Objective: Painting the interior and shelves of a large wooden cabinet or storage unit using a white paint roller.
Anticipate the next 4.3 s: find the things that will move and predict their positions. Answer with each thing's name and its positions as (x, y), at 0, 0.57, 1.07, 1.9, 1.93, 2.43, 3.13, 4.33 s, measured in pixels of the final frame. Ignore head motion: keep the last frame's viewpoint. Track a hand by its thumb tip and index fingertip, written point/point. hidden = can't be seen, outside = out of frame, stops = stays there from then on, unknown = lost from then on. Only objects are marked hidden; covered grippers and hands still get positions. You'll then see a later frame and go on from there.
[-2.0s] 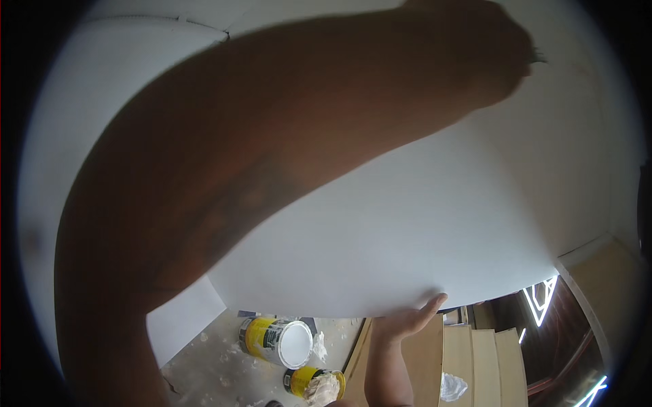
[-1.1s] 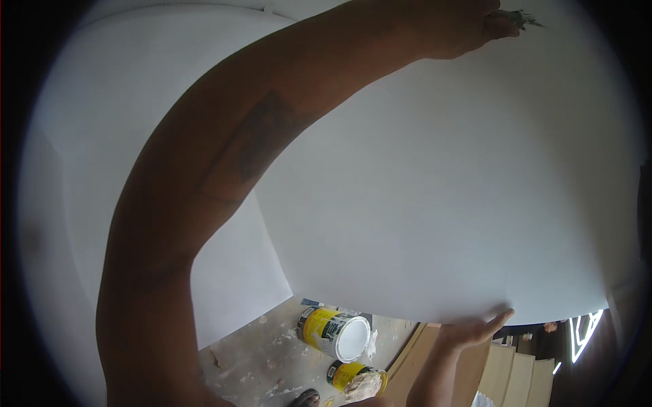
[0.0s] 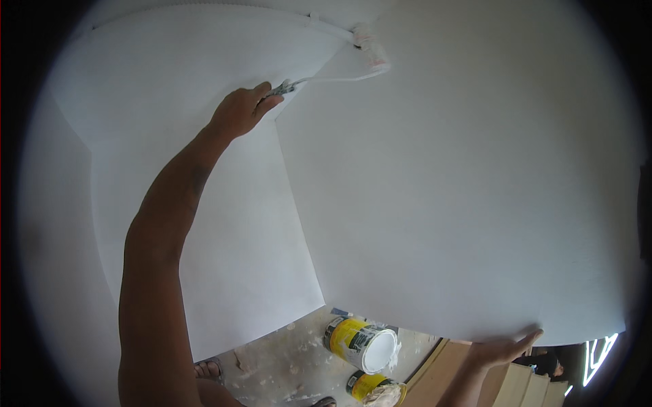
white paint roller: (348, 77) (337, 112) (416, 94) hidden (620, 107) (525, 153) (490, 164) (589, 112)
left hand: (279, 95)/(264, 92) (273, 137)/(259, 131) (509, 93)/(458, 76) (604, 127)/(566, 110) (588, 131)/(543, 111) (492, 202)/(453, 151) (421, 227)/(396, 179) (568, 135)/(525, 114)
right hand: (522, 338)/(534, 323) (533, 341)/(534, 316) (524, 321)/(521, 303) (518, 318)/(501, 285) (518, 317)/(502, 284) (519, 317)/(502, 284) (516, 311)/(508, 277) (515, 303)/(514, 273)

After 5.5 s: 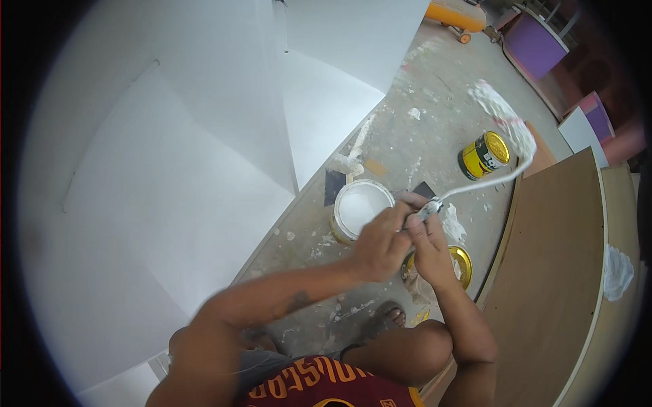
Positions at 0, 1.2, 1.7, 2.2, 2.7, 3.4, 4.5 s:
white paint roller: (496, 179) (387, 190) (367, 214) (363, 206) (363, 205) (368, 209) (361, 204)
left hand: (406, 230)/(412, 214) (335, 197)/(328, 190) (320, 180)/(327, 190) stops
right hand: (403, 225)/(397, 202) (455, 231)/(446, 210) (393, 206)/(390, 207) (384, 191)/(387, 191) (387, 190)/(390, 192) (388, 201)/(389, 202) (382, 186)/(385, 185)

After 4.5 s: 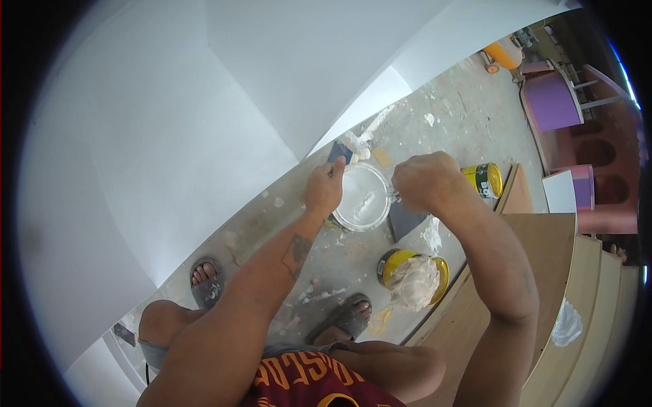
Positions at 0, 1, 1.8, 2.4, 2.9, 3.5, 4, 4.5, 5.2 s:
white paint roller: (383, 199) (385, 197) (386, 205) (410, 226) (402, 153) (194, 7) hidden (292, 26) hidden
left hand: (343, 158)/(338, 171) (342, 159)/(338, 172) (341, 162)/(344, 171) (322, 185)/(319, 196) (417, 274)/(416, 240) (192, 94)/(197, 97) outside (253, 108)/(245, 102) outside
right hand: (413, 190)/(413, 190) (415, 194)/(410, 192) (411, 204)/(409, 203) (448, 267)/(443, 263) (426, 252)/(413, 231) (414, 194)/(418, 142) (453, 219)/(455, 191) (438, 230)/(434, 204) (440, 231)/(430, 205)

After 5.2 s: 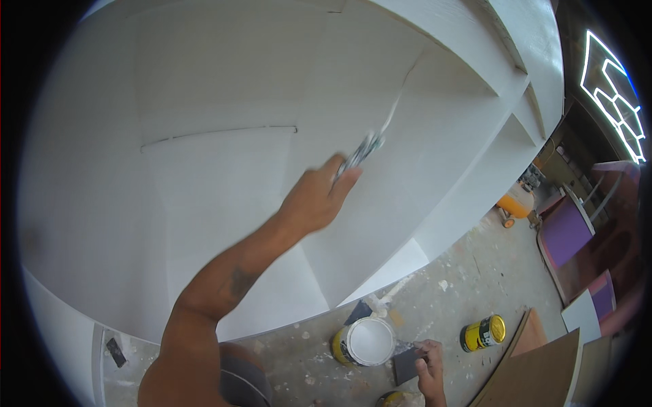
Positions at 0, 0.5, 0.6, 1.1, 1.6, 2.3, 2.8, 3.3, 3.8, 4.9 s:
white paint roller: (400, 92) (422, 51) (407, 93) (418, 109) (346, 229) (332, 226) (324, 190) (376, 30) (320, 238) (397, 126)
left hand: (360, 163)/(346, 167) (396, 105)/(374, 121) (369, 170)/(354, 167) (362, 204)/(349, 196) (308, 280)/(305, 270) (300, 274)/(299, 265) (299, 238)/(289, 229) (351, 82)/(339, 91) (286, 275)/(279, 270) (349, 201)/(340, 200)
right hand: (420, 359)/(418, 344) (425, 360)/(419, 345) (424, 360)/(418, 346) (423, 363)/(417, 349) (422, 372)/(416, 358) (422, 373)/(415, 362) (416, 371)/(412, 360) (411, 368)/(410, 354) (402, 373)/(404, 359) (403, 375)/(406, 360)

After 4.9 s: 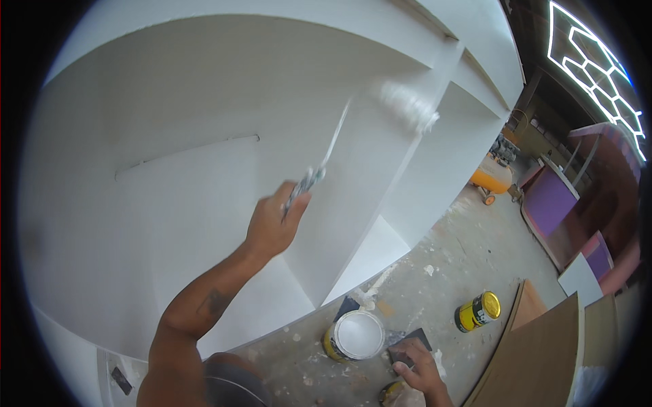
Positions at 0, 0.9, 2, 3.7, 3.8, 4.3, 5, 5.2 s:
white paint roller: (344, 117) (388, 230) (356, 67) hidden (76, 66) hidden (501, 88) (446, 136)
left hand: (306, 197)/(300, 198) (325, 283)/(330, 306) (300, 383)/(299, 366) (309, 373)/(309, 365) (304, 371)/(304, 363) (304, 396)/(305, 376) (304, 404)/(307, 384) (302, 397)/(308, 382)
right hand: (394, 364)/(396, 348) (349, 308)/(348, 274) (412, 153)/(422, 138) (180, 89)/(166, 32) (259, 97)/(253, 40) (113, 98)/(98, 35) (464, 194)/(465, 161) (520, 187)/(525, 160)

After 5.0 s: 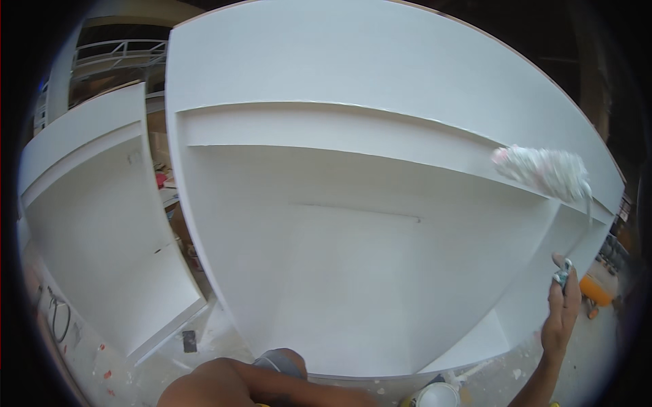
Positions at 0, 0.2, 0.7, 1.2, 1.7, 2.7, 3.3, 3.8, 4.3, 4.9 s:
white paint roller: (585, 209) (552, 244) (455, 147) (449, 142) (559, 194) (463, 313) (492, 301) (416, 356) (520, 244) (541, 250)
right hand: (553, 286)/(558, 262) (594, 283)/(600, 261) (565, 170)/(555, 134) (569, 171)/(558, 134) (618, 228)/(616, 202) (452, 353)/(466, 341) (460, 345)/(475, 336) (388, 367)/(385, 369) (459, 276)/(449, 283) (476, 279)/(465, 282)

